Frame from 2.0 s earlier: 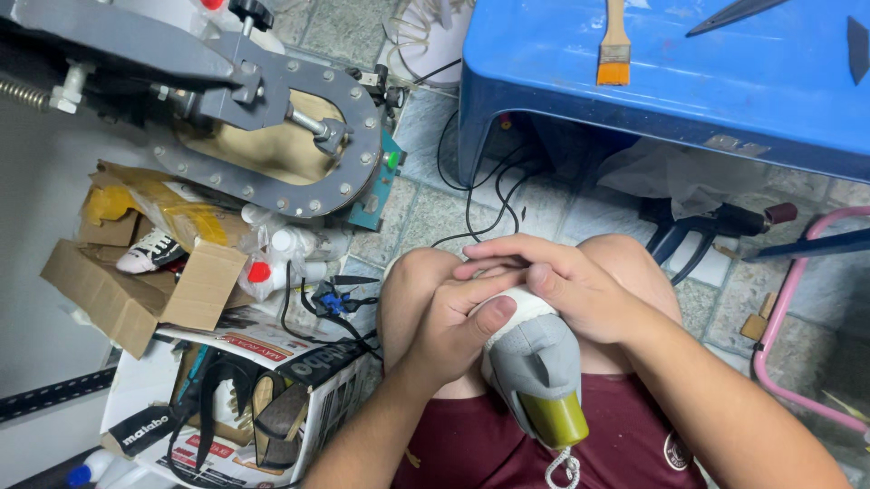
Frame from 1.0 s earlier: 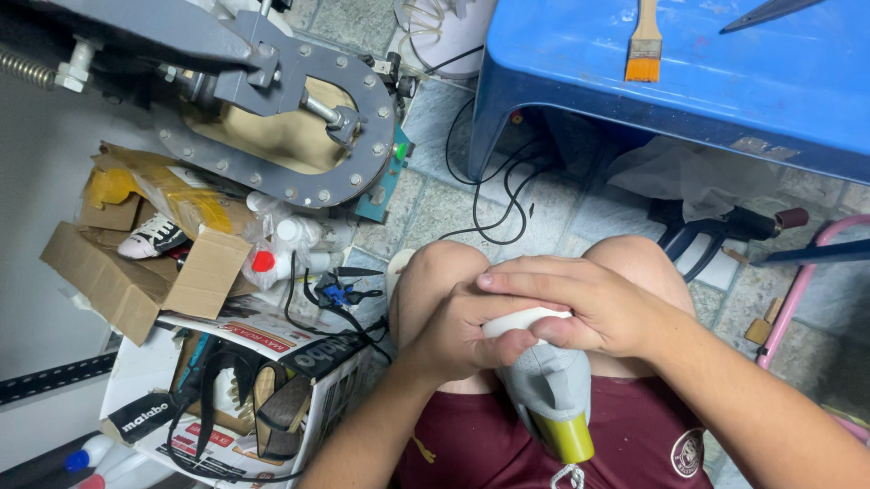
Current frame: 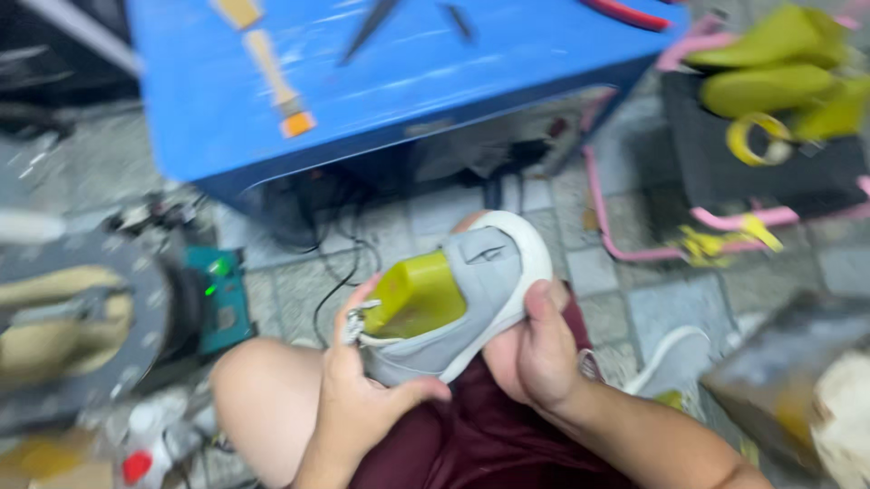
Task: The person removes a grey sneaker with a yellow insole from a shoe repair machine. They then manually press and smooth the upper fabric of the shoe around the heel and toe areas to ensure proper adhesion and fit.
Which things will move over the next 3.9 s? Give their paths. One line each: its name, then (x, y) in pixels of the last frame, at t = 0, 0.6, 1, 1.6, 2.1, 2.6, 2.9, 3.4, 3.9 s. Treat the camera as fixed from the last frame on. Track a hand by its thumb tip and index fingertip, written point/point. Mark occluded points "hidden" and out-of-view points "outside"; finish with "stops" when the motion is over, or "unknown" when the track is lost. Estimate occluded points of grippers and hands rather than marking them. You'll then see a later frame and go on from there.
grey sneaker with white sole and yellow-green last: (451, 302) (229, 358) (362, 312) (423, 352) (432, 351) (455, 358) (464, 368) (457, 370) (452, 357)
grey sneaker with white sole and yellow-green last: (672, 372) (599, 256) (667, 352) (571, 253) (565, 263) (565, 274) (547, 256) (573, 275) (636, 291)
left hand: (450, 386)/(371, 278) (184, 378)/(173, 319) (328, 316)/(330, 243) (388, 362)/(406, 282) (398, 371)/(410, 292) (405, 380)/(410, 292) (426, 407)/(415, 316) (415, 400)/(409, 312) (407, 379)/(414, 300)
right hand: (536, 283)/(484, 238) (571, 282)/(604, 272) (695, 370)/(707, 367) (657, 247)/(653, 207) (540, 230)/(523, 218) (566, 328)/(545, 244) (561, 309)/(565, 216) (562, 330)/(564, 225) (567, 327)/(568, 214)

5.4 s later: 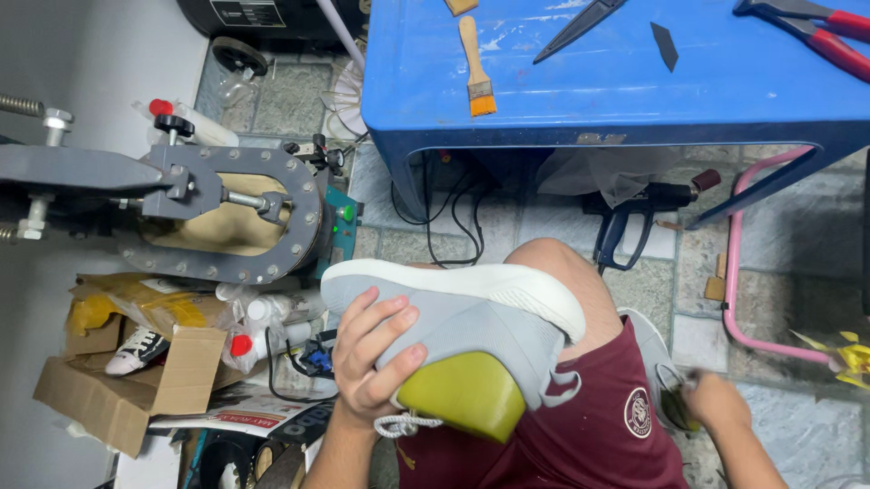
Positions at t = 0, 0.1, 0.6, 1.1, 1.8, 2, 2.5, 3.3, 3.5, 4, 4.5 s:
grey sneaker with white sole and yellow-green last: (459, 340) (471, 353) (460, 355) (456, 349) (532, 281) (533, 305) (538, 336) (540, 330) (537, 332) (522, 306) (525, 292)
grey sneaker with white sole and yellow-green last: (661, 374) (664, 392) stops
left hand: (431, 359)/(415, 350) (442, 368)/(433, 365) (433, 373)/(424, 372) (435, 366)/(415, 353) (522, 339)/(469, 266) (538, 352)/(489, 285) (533, 363)/(498, 312) (541, 364)/(501, 307) (543, 365)/(501, 307) (542, 353)/(481, 284) (543, 342)/(483, 267)
right hand: (679, 372)/(690, 358) (681, 313)/(681, 298) (544, 286)/(471, 279) (526, 281)/(486, 285) (589, 196)/(525, 220) (574, 222)/(527, 252) (585, 278)/(544, 298) (578, 271)/(542, 285) (578, 275)/(546, 293) (549, 238)/(529, 245) (546, 218)/(532, 231)

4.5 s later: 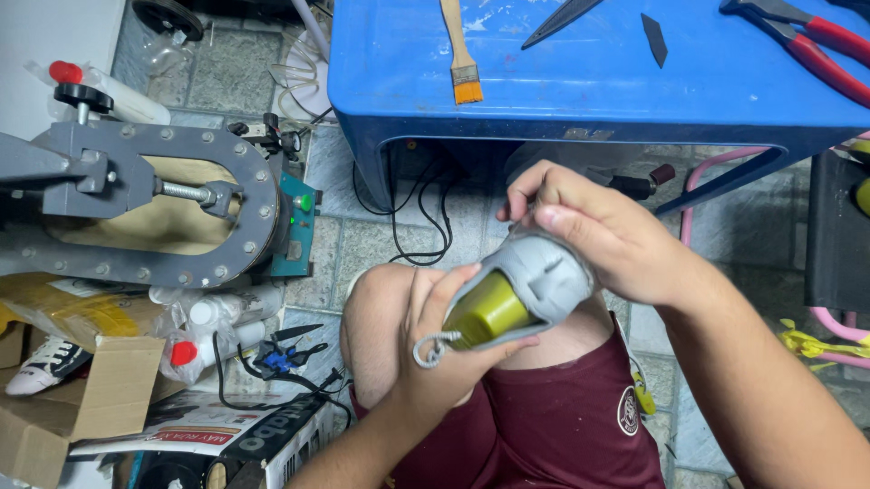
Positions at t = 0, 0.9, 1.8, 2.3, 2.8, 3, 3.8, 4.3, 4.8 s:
grey sneaker with white sole and yellow-green last: (519, 291) (496, 270) (542, 309) (533, 313) (537, 318) (540, 319) (530, 313) (536, 320) (544, 330)
left hand: (536, 341)/(473, 265) (482, 321)/(467, 226) (520, 343)/(526, 258) (527, 357)/(535, 269) (518, 365)/(531, 272) (519, 367)/(532, 274) (514, 359)/(527, 269) (514, 369)/(527, 274) (503, 379)/(528, 286)
right hand: (544, 214)/(526, 227) (577, 245)/(536, 222) (633, 372)/(632, 343) (626, 364)/(638, 356) (645, 362)/(636, 337) (637, 379)/(631, 342) (636, 367)/(624, 337) (631, 369)/(634, 358) (649, 368)/(635, 341)

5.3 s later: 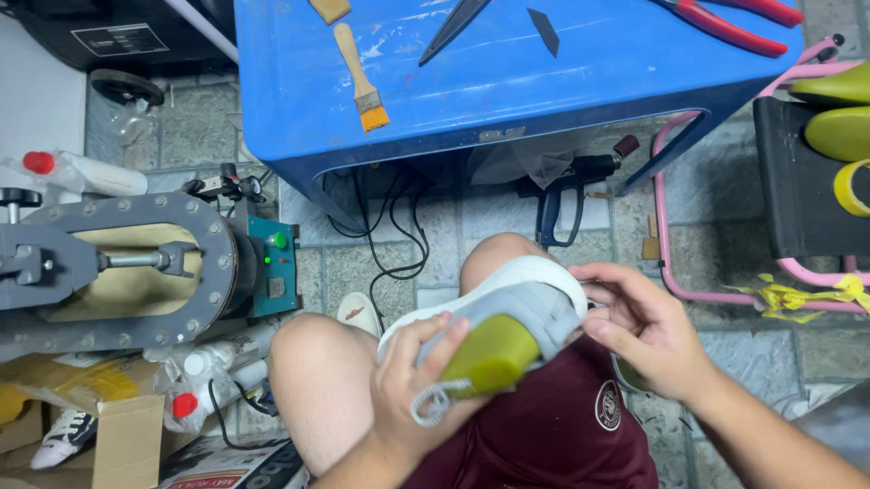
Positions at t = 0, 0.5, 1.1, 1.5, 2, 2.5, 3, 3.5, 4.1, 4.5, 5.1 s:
grey sneaker with white sole and yellow-green last: (500, 334) (503, 401) (473, 403) (458, 406) (452, 418) (458, 407) (459, 413) (460, 410) (472, 403) (473, 403) (460, 405)
left hand: (500, 394)/(461, 324) (472, 375)/(457, 359) (460, 328)/(458, 308) (443, 319)/(440, 308) (427, 353)/(435, 330) (425, 340)/(425, 307) (425, 342)/(425, 317) (440, 339)/(430, 318) (443, 359)/(454, 310) (450, 338)/(453, 305) (433, 315)/(425, 306)
right hand: (587, 319)/(577, 271) (526, 327)/(514, 302) (481, 314)/(476, 299) (466, 315)/(458, 304) (474, 351)/(455, 332) (462, 330)/(455, 302) (453, 328)/(450, 314) (450, 329)/(439, 308) (485, 322)/(462, 298) (475, 320)/(461, 303) (449, 307)/(446, 294)

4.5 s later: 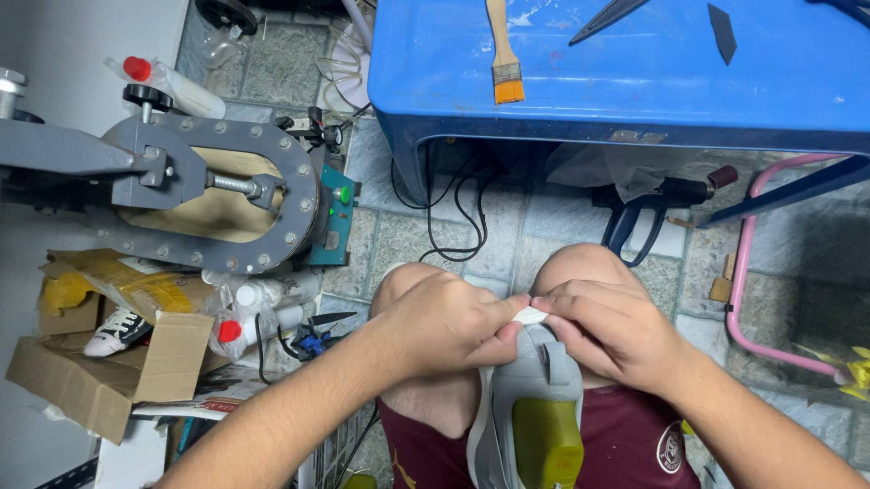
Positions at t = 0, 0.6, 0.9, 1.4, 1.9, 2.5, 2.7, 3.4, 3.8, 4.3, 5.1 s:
grey sneaker with white sole and yellow-green last: (530, 405) (521, 404) (526, 405) (521, 400) (519, 400) (510, 405) (495, 401) (497, 396) (516, 386) (527, 385) (536, 391)
left hand: (519, 335)/(527, 303) (512, 308)/(508, 297) (516, 311)/(513, 304) (502, 299)/(505, 294) (514, 317)/(508, 298) (493, 340)/(516, 307) (485, 318)/(512, 300) (487, 302)/(495, 292) (504, 300)/(500, 294) (523, 294)/(528, 274) (522, 319)/(527, 286)
right hand: (549, 323)/(540, 303) (526, 304)/(528, 290) (527, 311)/(527, 302) (544, 322)/(528, 298) (528, 306)/(528, 299) (540, 337)/(515, 301) (514, 339)/(491, 307) (516, 318)/(496, 311) (543, 319)/(531, 313) (565, 315)/(548, 311) (575, 320)/(553, 286)

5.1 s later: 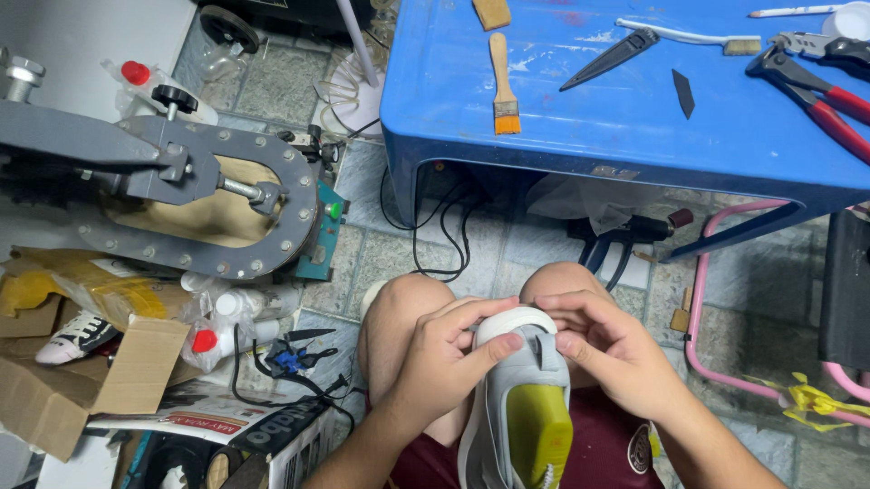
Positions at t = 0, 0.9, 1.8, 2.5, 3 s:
grey sneaker with white sole and yellow-green last: (522, 405) (562, 435) (478, 350) (478, 378) (481, 369)
left hand: (512, 335)/(518, 304) (541, 431)/(546, 323) (425, 266)/(491, 286) (446, 319)/(484, 302) (456, 309)/(486, 289)
right hand: (559, 340)/(539, 307) (571, 328)/(559, 336) (502, 400)/(502, 309) (490, 426)/(490, 339) (486, 414)/(497, 333)

